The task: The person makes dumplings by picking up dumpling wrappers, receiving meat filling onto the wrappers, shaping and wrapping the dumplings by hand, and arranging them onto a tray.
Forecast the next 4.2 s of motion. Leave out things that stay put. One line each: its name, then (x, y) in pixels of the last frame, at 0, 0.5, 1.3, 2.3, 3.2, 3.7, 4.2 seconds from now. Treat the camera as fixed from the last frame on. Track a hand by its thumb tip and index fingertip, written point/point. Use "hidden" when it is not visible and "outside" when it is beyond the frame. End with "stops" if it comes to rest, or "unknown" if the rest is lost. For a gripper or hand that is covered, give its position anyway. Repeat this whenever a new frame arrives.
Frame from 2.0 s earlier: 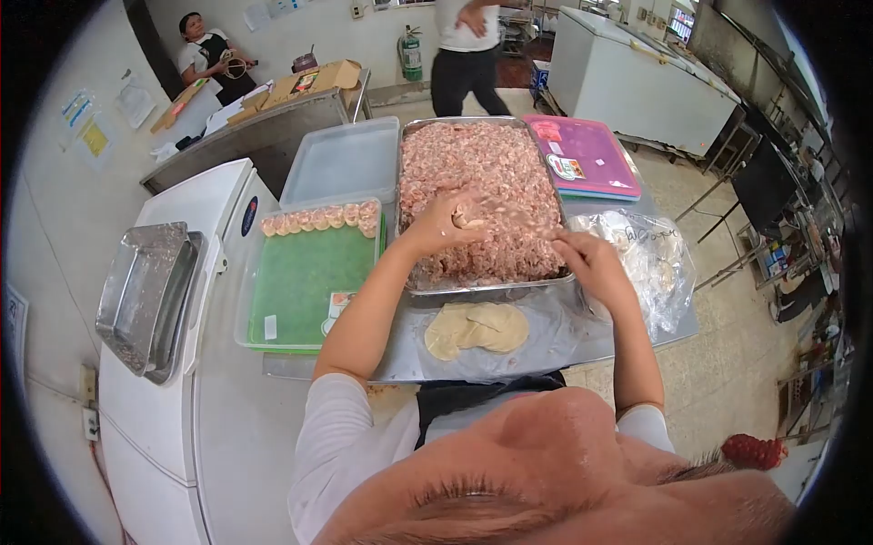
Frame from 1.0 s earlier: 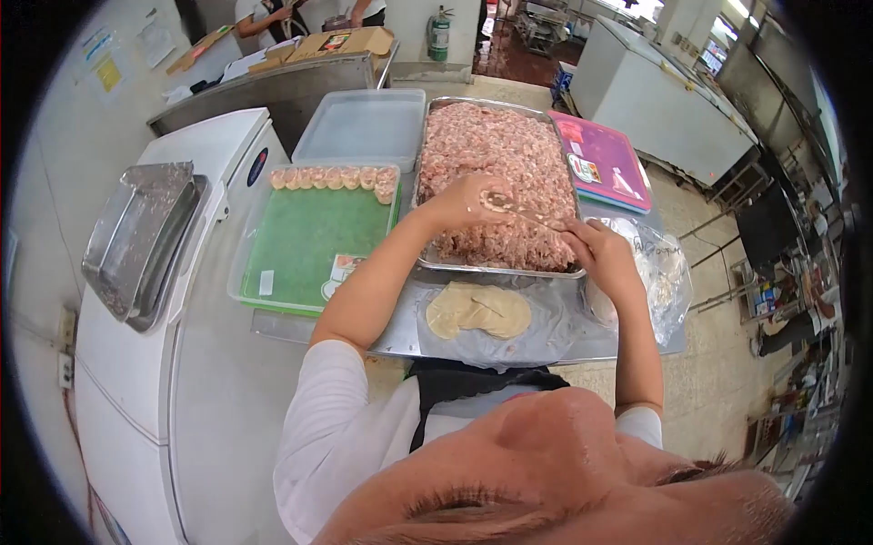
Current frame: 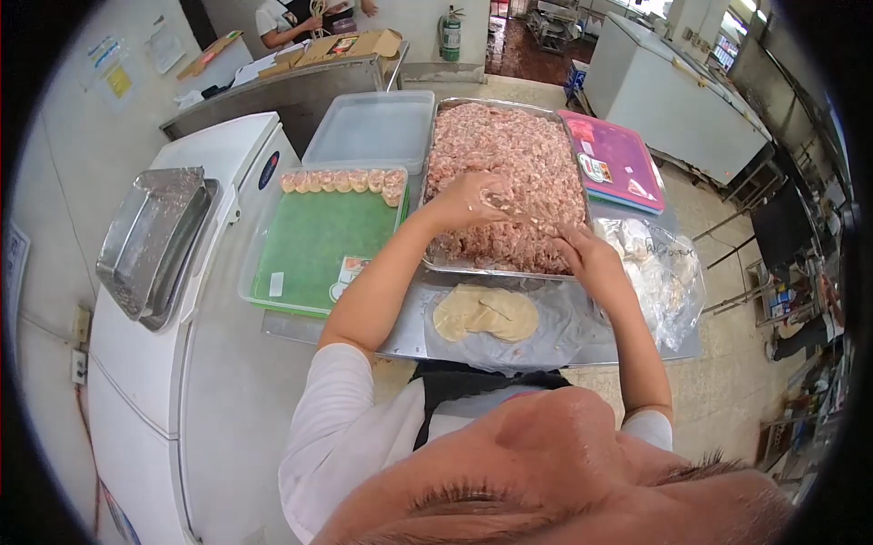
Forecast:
open-topped meat dumpling: (496, 200) (472, 182) (457, 172) (448, 153) (396, 137) (371, 196) (369, 200)
thin metal filling spatula: (533, 222) (554, 195) (548, 204) stops
left hand: (503, 221)/(506, 190) (492, 202)/(482, 169) (462, 187)/(452, 157) (457, 168)/(436, 133) (403, 154)/(381, 107) (375, 208)/(364, 165) (372, 211)/(360, 166)
right hand: (564, 244)/(565, 228) (573, 223)/(576, 214) (570, 227)/(574, 219) stops

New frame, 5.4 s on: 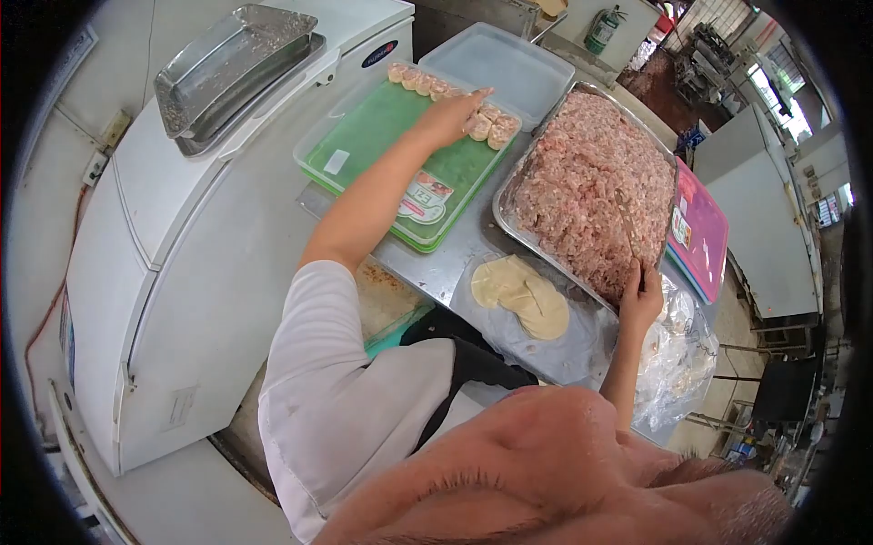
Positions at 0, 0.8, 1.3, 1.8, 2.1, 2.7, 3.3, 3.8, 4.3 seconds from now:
round yellow dumpling wrapper: hidden hidden hidden hidden hidden hidden (539, 296) (536, 272) (540, 284)
left hand: (474, 118)/(490, 86) (471, 134)/(487, 94) (468, 130)/(484, 92) (554, 269)/(566, 261) (542, 320)/(557, 301) (551, 312)/(563, 295) (544, 306)/(559, 297) (548, 265)/(549, 260) (548, 283)/(556, 272)

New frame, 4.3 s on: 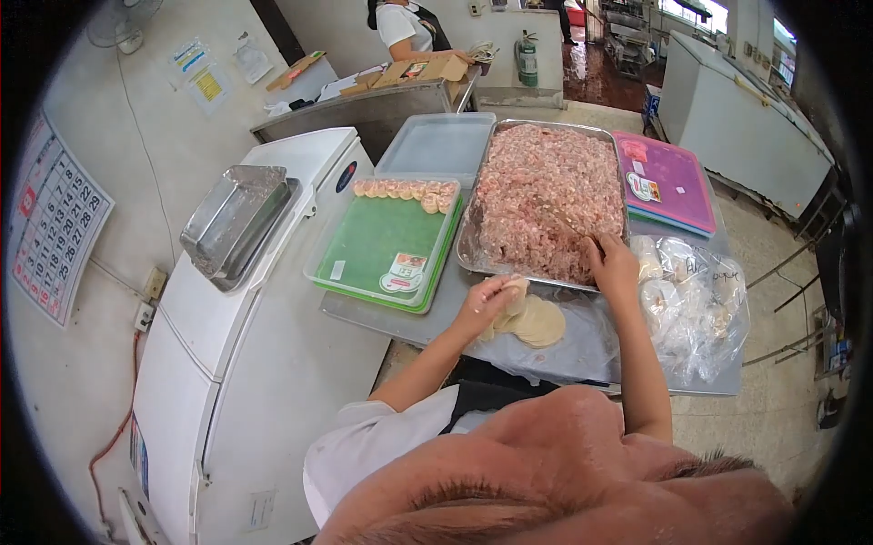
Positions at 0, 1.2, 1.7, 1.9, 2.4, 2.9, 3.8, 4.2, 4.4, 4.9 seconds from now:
thin metal filling spatula: (565, 225) (566, 225) (583, 207) (577, 225) (546, 246) (559, 269) (531, 276) (528, 269) (548, 222) (545, 206)
round yellow dumpling wrapper: (510, 297) (541, 320) (536, 196) (527, 195) (493, 178) (507, 180) (505, 185) (503, 177) (514, 181) (506, 192)
left hand: (515, 292)/(521, 281) (532, 320)/(555, 313) (543, 182)/(543, 169) (524, 182)/(528, 175) (480, 158)/(490, 155) (501, 176)/(503, 164) (501, 181)/(500, 172) (489, 165)/(494, 159) (500, 172)/(508, 165) (467, 157)/(507, 156)
right hand: (590, 241)/(597, 240) (590, 241)/(598, 237) (601, 234)/(606, 236) (607, 238)/(616, 238) (544, 245)/(558, 243) (568, 257)/(579, 258) (552, 270)/(564, 278) (549, 266)/(563, 271) (569, 233)/(576, 255) (567, 222)/(568, 213)

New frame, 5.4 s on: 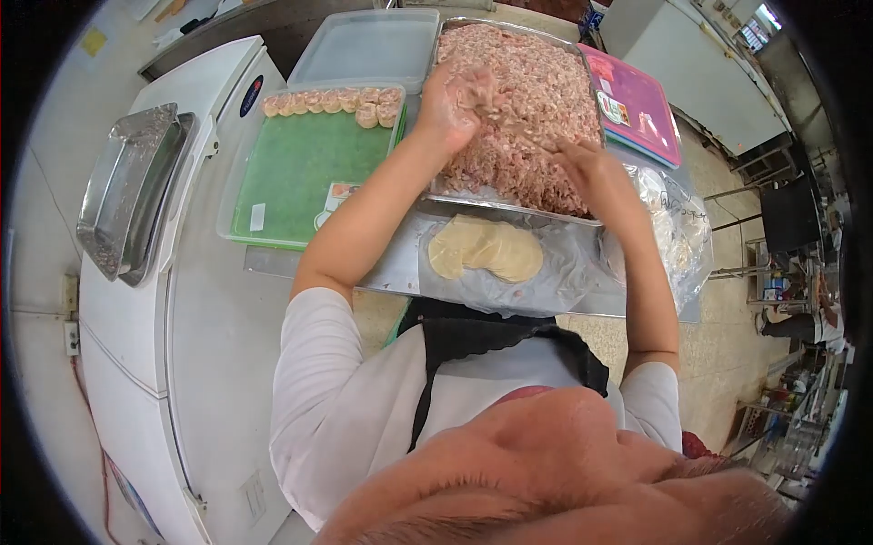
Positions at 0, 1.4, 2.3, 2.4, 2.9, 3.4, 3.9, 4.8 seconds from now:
thin metal filling spatula: (525, 135) (543, 152) (542, 136) (538, 146) (543, 147) (561, 135) (557, 139) (557, 151)
round yellow dumpling wrapper: (468, 95) (503, 133) (500, 118) (506, 128) (503, 125) (489, 110) (333, 95) (354, 114)
left hand: (446, 58)/(480, 63) (514, 159)/(522, 122) (510, 149)/(512, 118) (508, 156)/(511, 126) (510, 154)/(512, 128) (508, 133)/(508, 105) (345, 106)/(329, 71) (335, 103)/(319, 61)
right hand: (561, 156)/(562, 141) (569, 175)/(568, 165) (583, 174)/(584, 153) (583, 177)/(583, 160) (583, 177)/(580, 159) (578, 162)/(580, 151) (576, 165)/(576, 158) (575, 176)/(577, 167)

